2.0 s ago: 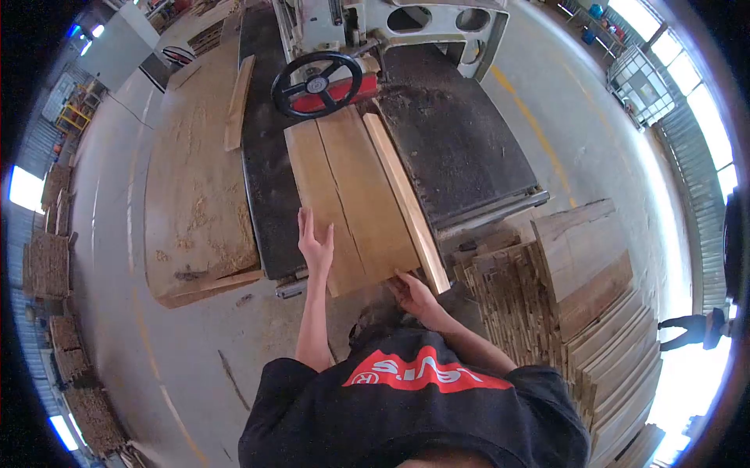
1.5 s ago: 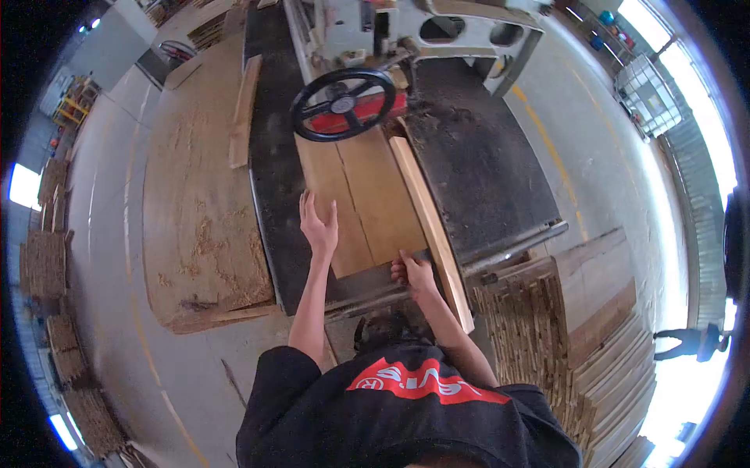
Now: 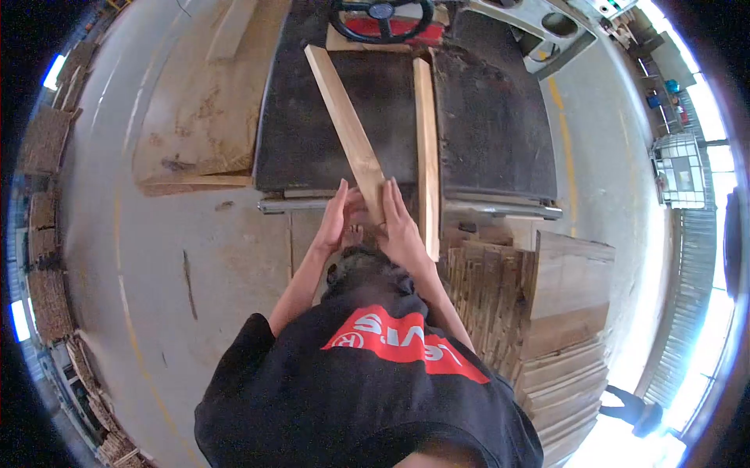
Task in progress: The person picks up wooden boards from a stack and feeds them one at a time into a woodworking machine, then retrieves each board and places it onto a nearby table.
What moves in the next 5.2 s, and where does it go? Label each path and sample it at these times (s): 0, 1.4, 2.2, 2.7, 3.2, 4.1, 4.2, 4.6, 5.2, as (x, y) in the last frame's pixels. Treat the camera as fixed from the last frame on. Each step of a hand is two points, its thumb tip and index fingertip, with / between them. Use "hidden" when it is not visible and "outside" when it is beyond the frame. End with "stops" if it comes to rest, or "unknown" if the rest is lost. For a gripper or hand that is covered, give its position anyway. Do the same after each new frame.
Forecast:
narrow wooden plank: (349, 131) (395, 78) (399, 62) hidden hidden hidden hidden hidden hidden
medium-width wooden board: (233, 26) (233, 26) (243, 19) (252, 96) (290, 115) (369, 153) (371, 147) (382, 132) (388, 117)
left hand: (347, 182)/(368, 183) (355, 89)/(352, 79) (244, 54)/(231, 56) (239, 164)/(274, 136) (330, 190)/(325, 186) (360, 257)/(351, 217) (355, 252)/(351, 215) (369, 228)/(374, 194) (368, 187)/(375, 156)
right hand: (376, 228)/(393, 180) (399, 137)/(391, 141) (402, 70)/(392, 78) (371, 88)/(367, 92) (380, 154)/(378, 156) (367, 254)/(363, 244) (375, 252)/(366, 245) (395, 221)/(373, 226) (390, 193)/(378, 201)

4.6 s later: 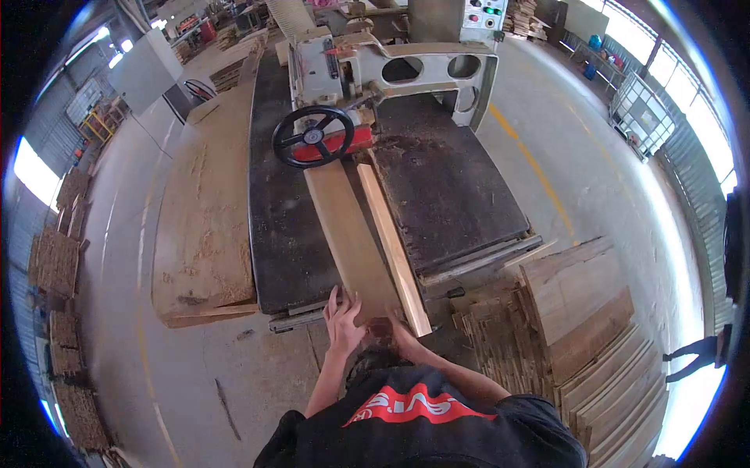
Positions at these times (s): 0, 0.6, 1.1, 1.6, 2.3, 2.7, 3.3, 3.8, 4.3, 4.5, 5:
medium-width wooden board: (349, 240) (350, 223) (345, 219) stops
left hand: (365, 323)/(359, 294) (354, 289)/(352, 262) stops
right hand: (385, 311)/(369, 320) (374, 288)/(368, 298) (374, 281)/(367, 290) stops

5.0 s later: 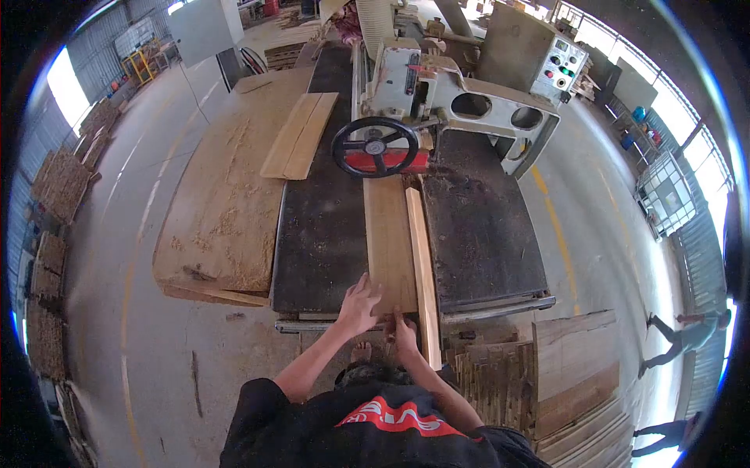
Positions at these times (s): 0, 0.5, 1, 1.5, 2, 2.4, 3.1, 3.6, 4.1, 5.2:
wide cracked wooden board: (300, 135) (300, 135) (300, 135) (300, 135) (300, 135) (300, 135) (300, 135) (300, 135) (301, 126) (278, 201)
left hand: (375, 316)/(381, 286) (376, 322)/(381, 293) (375, 316)/(381, 287) (380, 331)/(379, 306) (378, 272)/(367, 259) (378, 272)/(365, 258) (377, 273)/(366, 258) (340, 225)/(337, 220) (310, 173)/(274, 153) (304, 261)/(256, 255)
right hand: (398, 307)/(388, 316) (398, 312)/(389, 321) (395, 310)/(387, 319) (395, 332)/(386, 342) (393, 338)/(397, 338) (403, 335)/(407, 335) (402, 334)/(407, 335) (369, 305)/(384, 279) stops

